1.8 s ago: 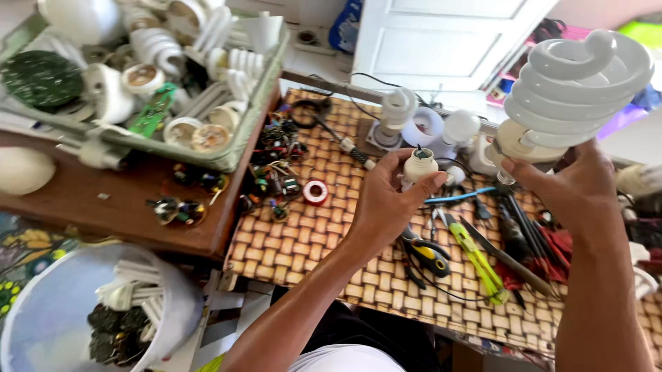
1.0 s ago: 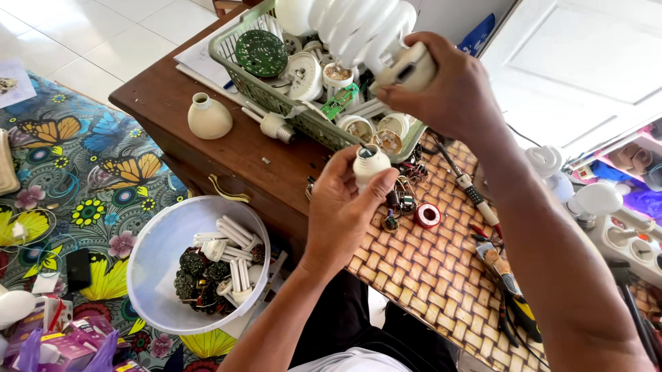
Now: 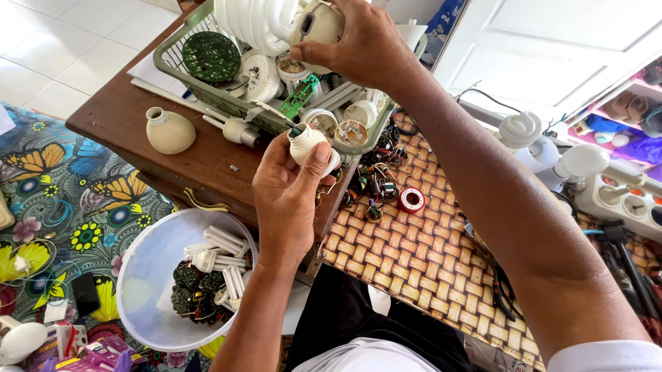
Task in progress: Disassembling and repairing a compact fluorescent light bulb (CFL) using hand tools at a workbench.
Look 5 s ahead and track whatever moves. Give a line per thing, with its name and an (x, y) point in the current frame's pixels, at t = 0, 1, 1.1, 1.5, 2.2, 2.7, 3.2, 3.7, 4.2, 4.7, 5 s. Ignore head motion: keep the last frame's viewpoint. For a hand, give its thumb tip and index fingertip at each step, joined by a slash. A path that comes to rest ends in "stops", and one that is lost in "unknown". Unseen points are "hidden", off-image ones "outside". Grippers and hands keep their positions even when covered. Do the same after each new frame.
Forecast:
small spiral CFL bulb with cream base: (310, 148) (412, 199) (436, 213) (462, 242) (459, 242) (445, 237) (437, 238) (437, 239) stops
small black-handled wire cutters: (503, 289) (503, 289) (503, 289) (503, 289) (498, 280) (499, 261) (476, 268) stops
left hand: (323, 149)/(315, 139) (427, 206)/(420, 192) (451, 218)/(443, 207) (477, 248)/(467, 235) (475, 251)/(462, 233) (459, 244)/(448, 227) (449, 245)/(438, 228) (450, 246)/(438, 228) (453, 248)/(441, 228) (451, 245)/(441, 229) (453, 252)/(441, 232)

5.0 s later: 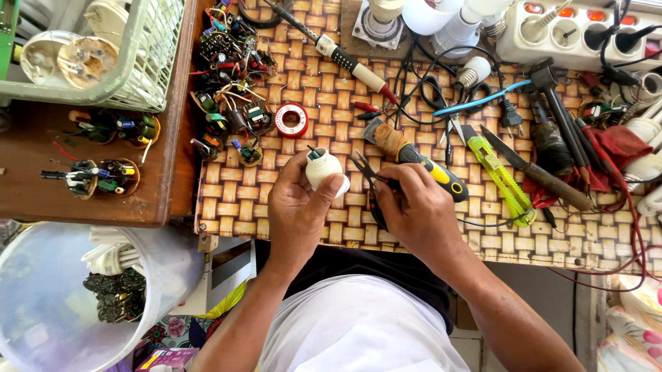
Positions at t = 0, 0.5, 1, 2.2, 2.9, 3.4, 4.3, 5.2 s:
small spiral CFL bulb with cream base: (325, 170) (336, 186) (348, 190) (344, 192) (347, 199) (338, 190) (332, 181) (360, 165)
small black-handled wire cutters: (374, 182) (372, 190) (377, 200) (377, 200) (377, 200) (377, 200) (372, 187) (389, 203)
left hand: (339, 179)/(326, 155) (362, 203)/(335, 165) (376, 204)/(347, 166) (357, 214)/(348, 177) (350, 207)/(351, 185) (344, 196)/(342, 173) (330, 180)/(336, 161) (364, 171)/(359, 150)
right hand: (378, 180)/(380, 173) (378, 187)/(377, 180) (368, 194)/(371, 185) (380, 190)/(374, 191) (379, 188)/(374, 179) (406, 164)/(392, 161) (370, 205)/(378, 187) (417, 174)/(425, 156)

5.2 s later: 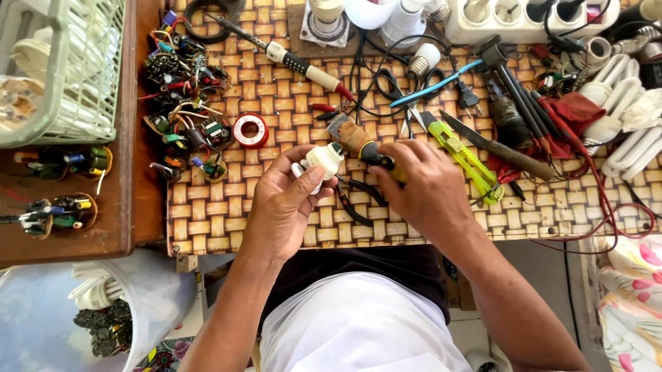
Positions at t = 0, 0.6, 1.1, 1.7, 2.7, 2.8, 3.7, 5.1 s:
small spiral CFL bulb with cream base: (319, 164) (353, 163) (323, 165) (328, 161) (374, 134) (370, 135) (356, 126) (352, 116)
dark knife with brown handle: (496, 149) (485, 142) (497, 131) hidden (434, 121) stops
notched metal blade tool with black taped handle: (507, 114) (507, 114) (507, 114) (507, 114) (500, 103) (502, 105) (507, 113) (450, 118)
left hand: (321, 171)/(316, 150) (359, 181)/(346, 146) (332, 180)/(315, 151) (336, 174)/(323, 136) (378, 135)/(370, 113) (373, 135)/(368, 114) (365, 136)/(360, 109) (380, 130)/(370, 113)
right hand: (378, 166)/(383, 147) (488, 151)/(491, 137) (483, 141)/(492, 128) (433, 146)/(438, 130) (492, 127)/(514, 103) (493, 129)/(516, 104) (515, 132)/(523, 111) (436, 129)/(448, 109)

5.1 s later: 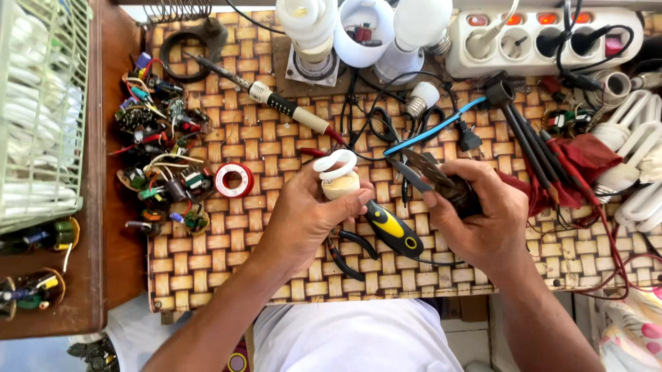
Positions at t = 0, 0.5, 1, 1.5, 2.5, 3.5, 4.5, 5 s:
small spiral CFL bulb with cream base: (338, 175) (339, 143) (338, 136) (346, 145) (345, 154) (338, 146) stops
notched metal blade tool with black taped handle: (445, 184) (414, 169) (380, 163) (386, 165) (412, 161) (382, 170) (374, 168) (374, 170)
left hand: (368, 194)/(358, 169) (374, 160)/(359, 150) (366, 156)/(357, 142) (371, 168)/(357, 148) (367, 169)/(358, 151) (363, 158)/(344, 144) (363, 160)/(352, 142) (367, 166)/(356, 143)
right hand: (430, 193)/(443, 173) (407, 177)/(413, 149) (386, 178)/(388, 154) (395, 179)/(397, 156) (412, 172)/(416, 147) (395, 184)/(397, 155) (384, 184)/(385, 162) (384, 185)/(384, 164)

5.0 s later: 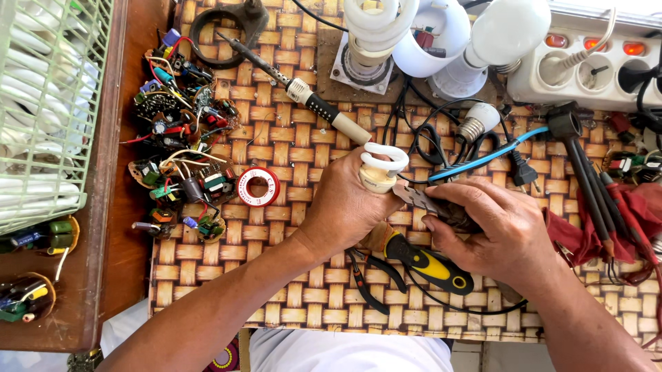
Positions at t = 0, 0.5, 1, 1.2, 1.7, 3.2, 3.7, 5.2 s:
small spiral CFL bulb with cream base: (381, 168) (381, 167) (385, 174) (388, 178) (395, 181) (395, 171) (394, 161) (381, 162)
notched metal blade tool with black taped handle: (438, 207) (438, 208) (436, 214) (436, 218) (434, 224) (448, 211) (445, 194) (448, 208)
left hand: (410, 189)/(400, 162) (411, 188)/(401, 160) (404, 193)/(397, 163) (402, 195)/(392, 168) (407, 196)/(387, 175) (404, 196)/(392, 162) (400, 183)/(400, 154) (409, 179)/(395, 156)
right hand: (429, 215)/(433, 192) (428, 215)/(433, 192) (431, 221)/(434, 197) (430, 226)/(435, 200) (430, 236)/(440, 214) (434, 220)/(440, 201) (435, 199)/(443, 175) (446, 231)/(450, 188)

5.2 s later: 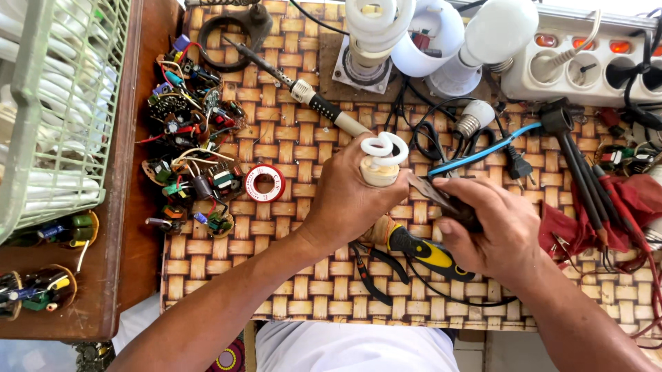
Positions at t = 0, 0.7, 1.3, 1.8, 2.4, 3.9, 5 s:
notched metal blade tool with black taped handle: (447, 202) (432, 207) (435, 205) (432, 205) stops
left hand: (409, 174)/(396, 154) (408, 177)/(394, 156) (414, 182)/(399, 162) (412, 179)/(396, 159) (412, 180)/(397, 161) (397, 179)/(387, 156) (396, 180)/(387, 157)
right hand: (445, 223)/(449, 182) (426, 219)/(429, 189) (430, 220)/(435, 190) (429, 218)/(433, 190) (430, 219)/(433, 191) (425, 219)/(429, 193) (425, 217)/(427, 190)

